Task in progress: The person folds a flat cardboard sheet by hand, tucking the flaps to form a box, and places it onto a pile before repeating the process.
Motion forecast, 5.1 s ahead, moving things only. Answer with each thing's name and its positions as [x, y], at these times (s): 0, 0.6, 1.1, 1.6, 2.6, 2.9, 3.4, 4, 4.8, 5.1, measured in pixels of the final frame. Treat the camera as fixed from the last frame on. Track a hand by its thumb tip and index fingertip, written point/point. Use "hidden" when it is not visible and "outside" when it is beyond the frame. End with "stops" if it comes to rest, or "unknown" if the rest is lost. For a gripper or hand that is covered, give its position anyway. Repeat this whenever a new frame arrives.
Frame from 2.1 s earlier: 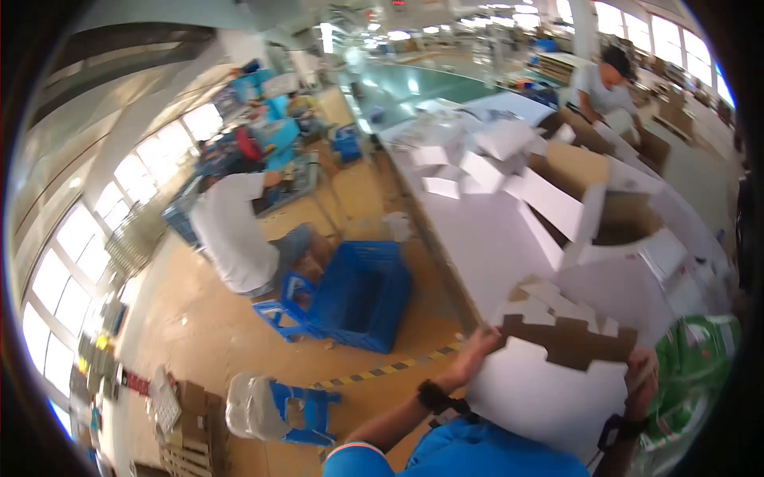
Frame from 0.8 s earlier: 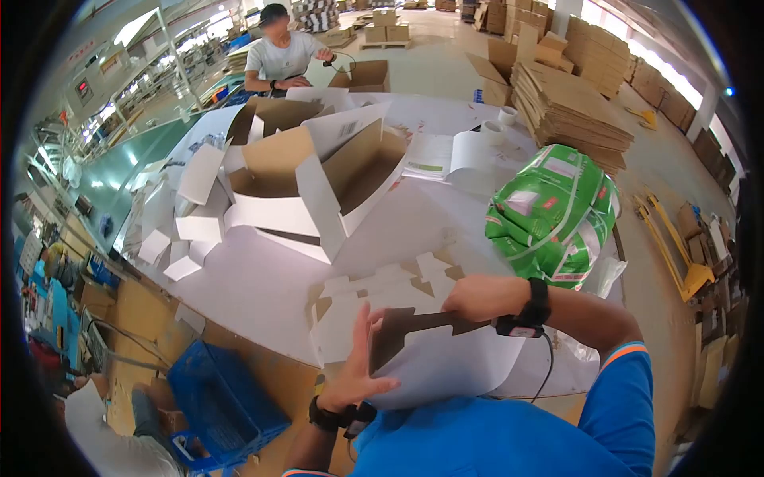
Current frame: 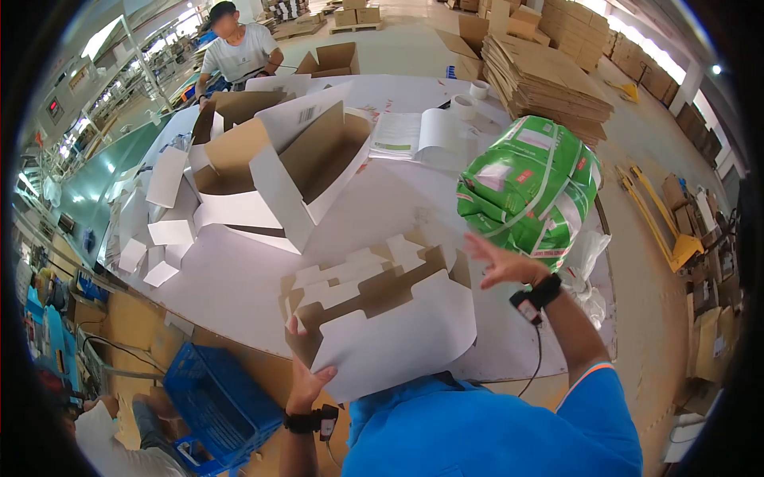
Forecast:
white cardboard folding box: [384, 326] [396, 329] [398, 340] [404, 350] [404, 348] [397, 345] [400, 340] [396, 341] [387, 349] [391, 349]
left hand: [337, 370]/[295, 315] [329, 361]/[299, 316] [331, 367]/[318, 324] [340, 386]/[323, 337] [346, 383]/[325, 329] [338, 373]/[324, 341] [341, 374]/[322, 346] [344, 380]/[335, 359] [342, 373]/[340, 351] [347, 388]/[345, 361]
right hand: [477, 289]/[466, 236] [482, 335]/[459, 271] [470, 277]/[455, 290] [427, 310]/[437, 323] [432, 340]/[410, 335] [439, 299]/[424, 305] [478, 312]/[463, 311] [459, 308]/[454, 304] [448, 339]/[436, 320] [454, 355]/[442, 332]

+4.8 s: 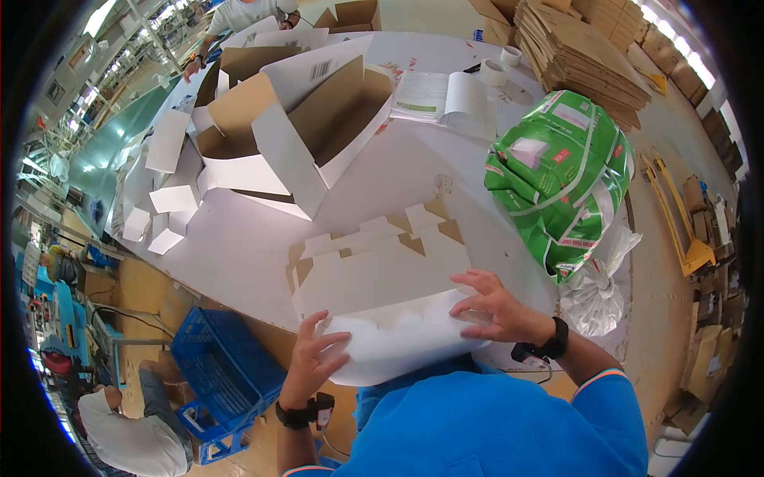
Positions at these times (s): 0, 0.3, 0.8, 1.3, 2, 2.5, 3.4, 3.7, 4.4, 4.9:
white cardboard folding box: [400, 339] [404, 338] [397, 340] [405, 355] [363, 356] [454, 388] [401, 375] [355, 377] [334, 369] [209, 385]
left hand: [349, 361]/[348, 337] [354, 377]/[353, 348] [333, 378]/[323, 313] [338, 399]/[306, 324] [246, 455]/[184, 381] [325, 467]/[258, 360] [302, 465]/[218, 385] [298, 463]/[215, 393] [279, 458]/[198, 394] [227, 409]/[232, 387]
right hand: [466, 333]/[456, 311] [471, 351]/[462, 325] [473, 353]/[457, 316] [479, 360]/[474, 326] [510, 318]/[501, 315] [448, 348]/[436, 347] [442, 351]/[432, 351] [531, 277]/[525, 255] [461, 308]/[439, 230] [475, 277]/[462, 254]

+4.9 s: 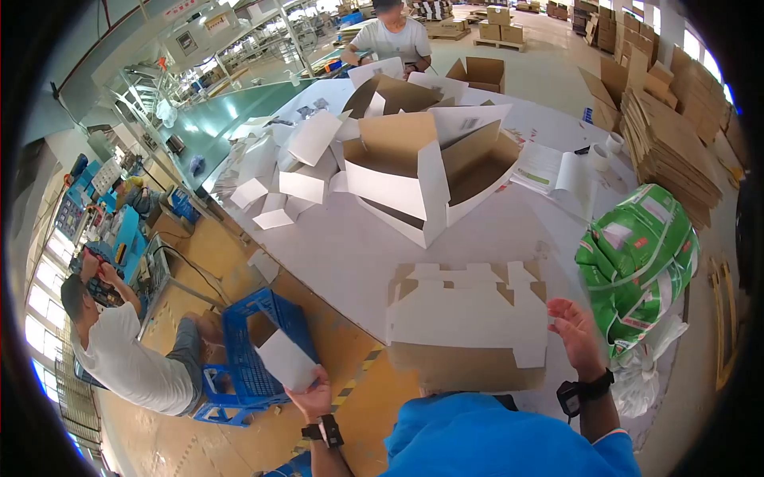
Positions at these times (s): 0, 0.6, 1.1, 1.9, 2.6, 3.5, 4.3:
white cardboard folding box: [281, 352] [349, 235] [361, 219] stops
white cardboard folding box: [467, 324] [467, 324] [467, 324] [467, 324] [486, 330] [512, 350] [495, 356]
left hand: [281, 379]/[295, 363] [345, 283]/[368, 271] [371, 269]/[368, 271] [388, 328]/[378, 318] [428, 345]/[410, 336] [452, 369]/[426, 351] [460, 369]/[432, 356]
right hand: [558, 322]/[553, 302] [540, 359]/[538, 345] [548, 364]/[549, 343] [652, 467]/outside [550, 353]/[554, 341] [555, 334]/[569, 306] [552, 335]/[563, 303]

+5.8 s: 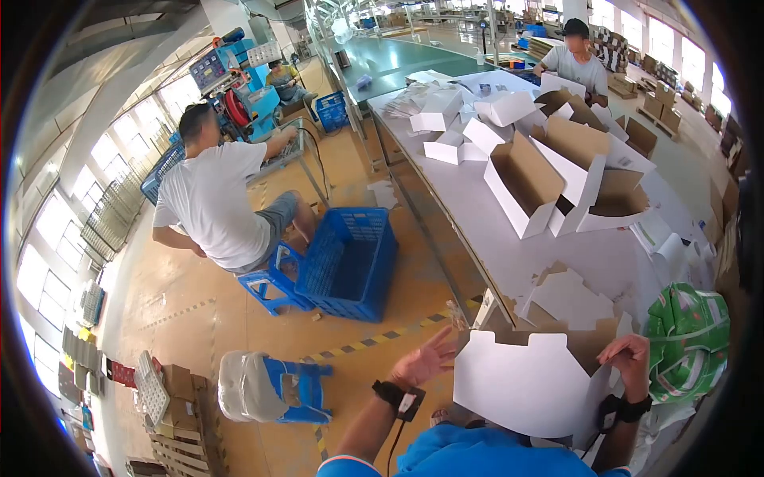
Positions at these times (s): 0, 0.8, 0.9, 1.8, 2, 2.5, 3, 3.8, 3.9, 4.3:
white cardboard folding box: [534, 376] [607, 313] [610, 311] [603, 304] [599, 302] [578, 323] [569, 332] [569, 324] [570, 325] [583, 324]
left hand: [418, 353]/[452, 327] [504, 294]/[515, 296] [519, 294]/[525, 291] [541, 327]/[541, 270] [547, 305]/[537, 262] [540, 312]/[534, 266] [538, 309]/[543, 283] [541, 308]/[544, 271] [541, 315]/[544, 275] [544, 328]/[550, 300]
right hand: [605, 356]/[613, 358] [671, 343]/[667, 342] [670, 343]/[666, 342] [621, 296]/[620, 290] [614, 304]/[612, 304] [630, 323]/[617, 332] [615, 341]/[598, 348] [592, 349]/[584, 341] [592, 350]/[584, 341] [595, 357]/[577, 345]

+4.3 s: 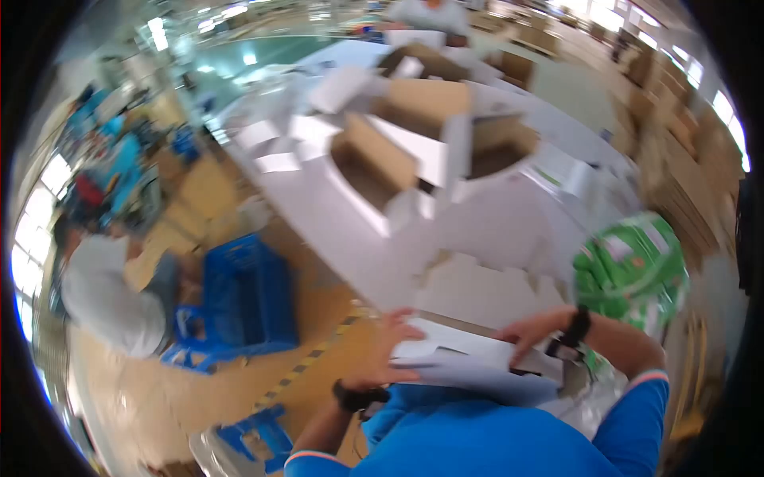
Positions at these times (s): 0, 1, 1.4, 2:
left hand: [423, 380]/[425, 338] [418, 368]/[418, 337] [412, 350]/[412, 331] [421, 369]/[429, 347]
right hand: [511, 368]/[487, 354] [536, 344]/[531, 331] [538, 362]/[535, 344] [521, 375]/[522, 350]

